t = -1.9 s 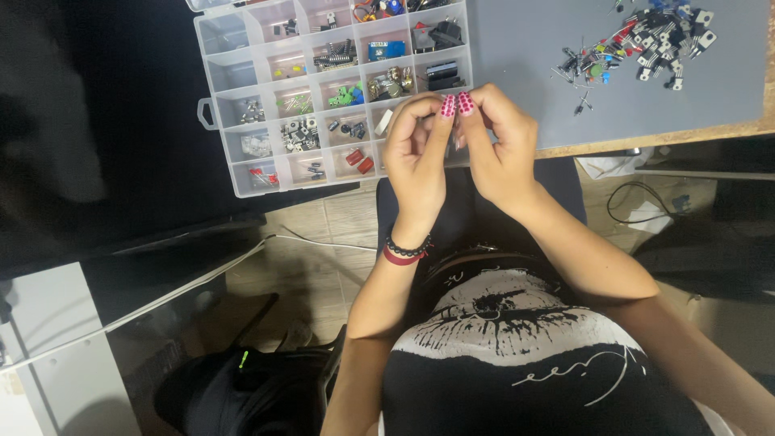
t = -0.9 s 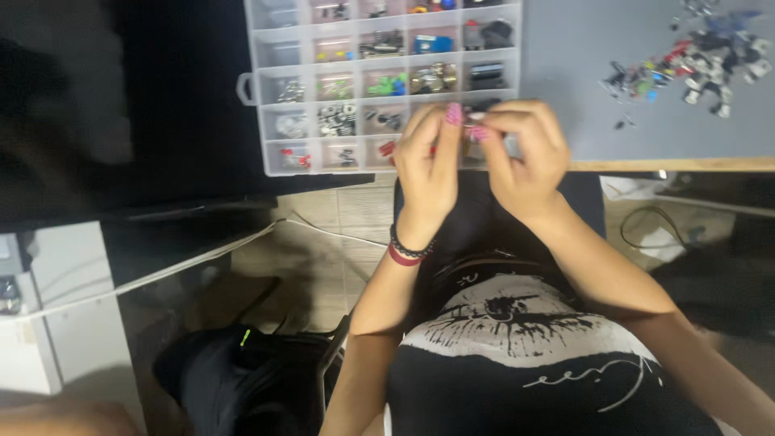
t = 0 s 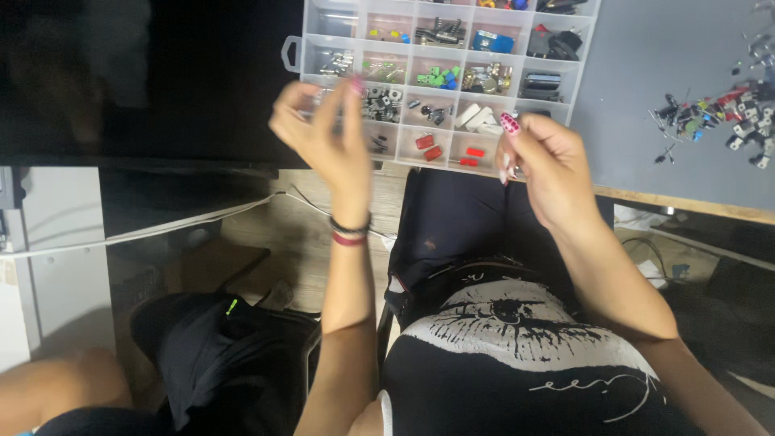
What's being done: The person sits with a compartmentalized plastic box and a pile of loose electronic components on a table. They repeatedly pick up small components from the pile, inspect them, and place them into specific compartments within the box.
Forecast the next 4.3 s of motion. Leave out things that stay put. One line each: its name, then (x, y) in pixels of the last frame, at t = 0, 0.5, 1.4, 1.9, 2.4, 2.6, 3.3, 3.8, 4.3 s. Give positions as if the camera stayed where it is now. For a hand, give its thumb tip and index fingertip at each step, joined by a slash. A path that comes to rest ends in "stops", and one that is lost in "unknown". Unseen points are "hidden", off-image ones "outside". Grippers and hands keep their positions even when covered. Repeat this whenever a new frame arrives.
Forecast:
left hand: (358, 90)/(356, 86) (353, 61)/(343, 53) (630, 204)/(638, 196) (620, 194)/(634, 183) (621, 162)/(638, 144) (617, 144)/(636, 113) (587, 150)/(595, 138) (576, 141)/(564, 145) (539, 119)/(539, 147)
right hand: (512, 125)/(510, 160) (555, 139)/(553, 171) unknown

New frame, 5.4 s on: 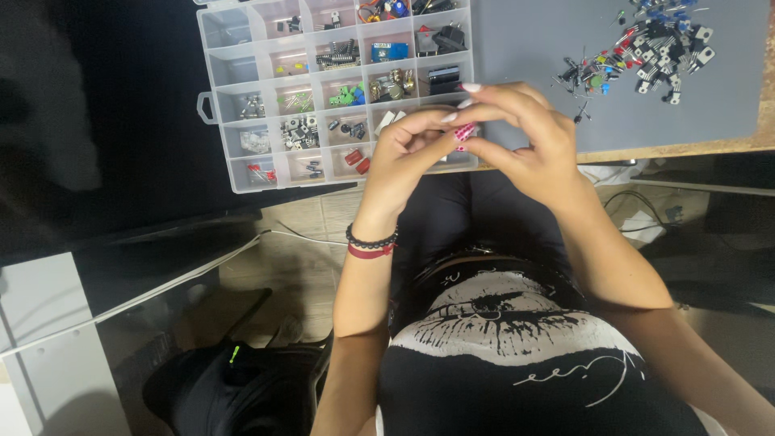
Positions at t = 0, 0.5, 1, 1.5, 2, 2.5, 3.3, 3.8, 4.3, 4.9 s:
small LED with wire legs: (471, 131) (459, 138) (401, 131) hidden hidden hidden hidden hidden hidden hidden
small LED with wire legs: hidden hidden hidden hidden hidden hidden hidden (521, 69) (495, 91) (516, 90)
left hand: (459, 138)/(459, 119) (452, 143)/(444, 134) (384, 133)/(380, 117) (243, 106)/(241, 94) (262, 95)/(251, 88) (498, 113)/(503, 99) (486, 111)/(496, 98) (491, 91)/(497, 67) (485, 89)/(485, 109) (501, 102)/(513, 79)
right hand: (458, 141)/(473, 89) (442, 141)/(449, 102) (408, 144)/(418, 102) (465, 110)/(469, 93) (567, 63)/(572, 61) (641, 7)/(675, 19) outside (527, 63)/(544, 69) (508, 90)/(510, 85) (526, 84)/(516, 110)

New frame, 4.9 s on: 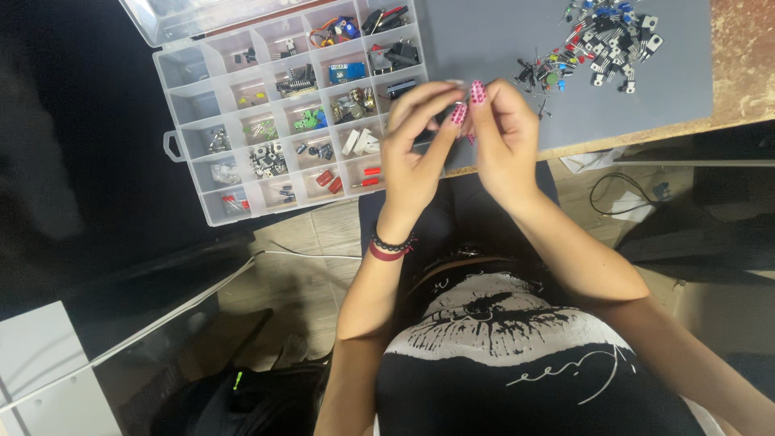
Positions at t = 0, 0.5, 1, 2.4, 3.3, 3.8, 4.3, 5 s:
small LED with wire legs: (467, 102) (449, 127) (447, 131) hidden hidden hidden hidden hidden
left hand: (454, 115)/(462, 92) (440, 130)/(437, 116) (432, 139)/(436, 122) (219, 134)/(211, 155) (244, 134)/(246, 137) (263, 133)/(262, 140) (325, 115)/(332, 105) (438, 103)/(443, 92)
right hand: (477, 95)/(472, 120) (436, 150)/(453, 80) (429, 137)/(447, 87) (470, 108)/(472, 88) unknown

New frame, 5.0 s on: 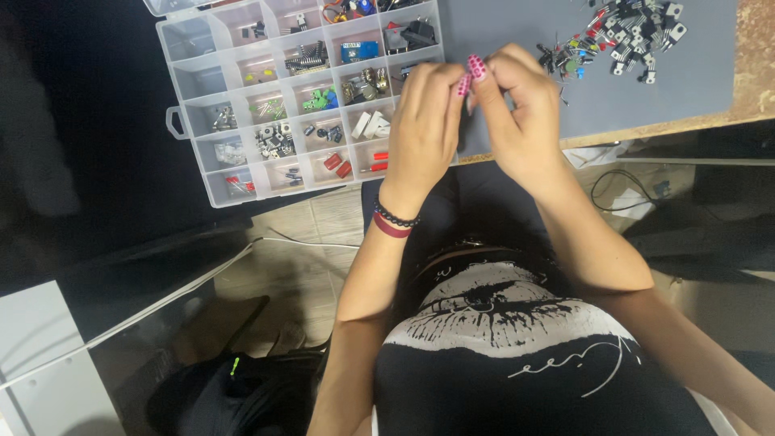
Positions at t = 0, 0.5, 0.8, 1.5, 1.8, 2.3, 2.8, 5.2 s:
small LED with wire legs: hidden hidden (483, 80) (455, 98) (452, 90) (410, 111) hidden hidden
left hand: (457, 89)/(462, 78) (447, 75)/(439, 111) (467, 95)/(477, 69) (442, 88)/(447, 108) (428, 97)/(432, 85) (392, 126)/(393, 111) (202, 121)/(200, 118) (511, 128)/(517, 114)
right hand: (477, 66)/(474, 105) (469, 89)/(461, 96) (492, 69)/(475, 103) (456, 104)/(458, 80) (472, 91)/(462, 94) (421, 100)/(412, 118) (444, 84)/(444, 105) outside/(609, 4)

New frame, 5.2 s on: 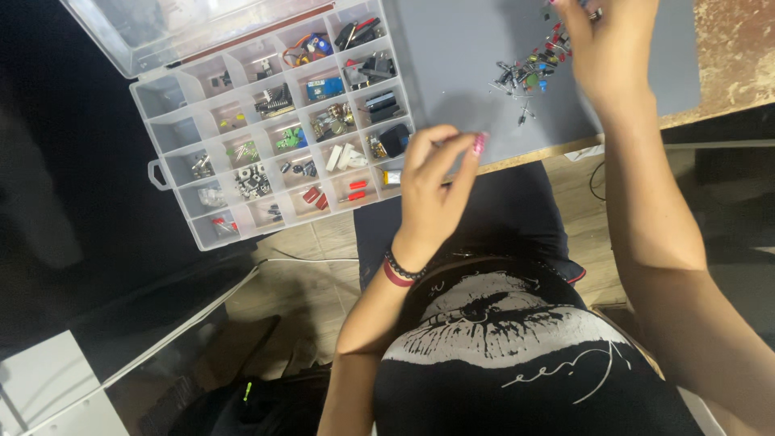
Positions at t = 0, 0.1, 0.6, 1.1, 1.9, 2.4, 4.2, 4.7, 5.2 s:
small LED with wire legs: hidden (525, 26) (483, 69) (434, 118) (443, 115) (413, 134) hidden hidden hidden
left hand: (473, 150)/(478, 135) (459, 135)/(463, 112) (424, 120)/(425, 110) (416, 122)/(427, 118) (427, 129)/(430, 109) (395, 126)/(406, 145) (270, 143)/(271, 137) (356, 138)/(359, 135) (354, 139)/(355, 130)
right hand: outside/(562, 14) (532, 8)/(534, 35) (446, 103)/(449, 134) (451, 110)/(449, 135) (452, 107)/(451, 141) (415, 138)/(416, 127) (562, 9)/outside unknown

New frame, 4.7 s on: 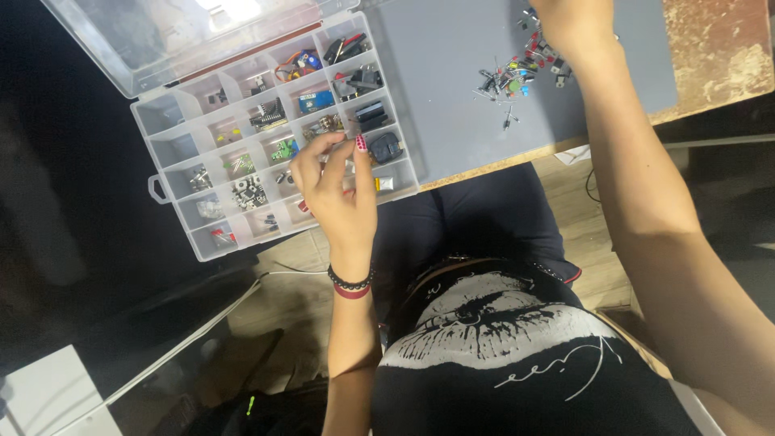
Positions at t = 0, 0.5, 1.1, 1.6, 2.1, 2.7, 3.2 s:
small LED with wire legs: hidden hidden hidden hidden (403, 136) (396, 144) (390, 150)
left hand: (356, 149)/(359, 145) (354, 150)/(356, 141) (407, 131)/(405, 119) (396, 142)/(406, 127) (391, 148)/(395, 143) (400, 148)/(401, 153) (376, 162)/(381, 158)

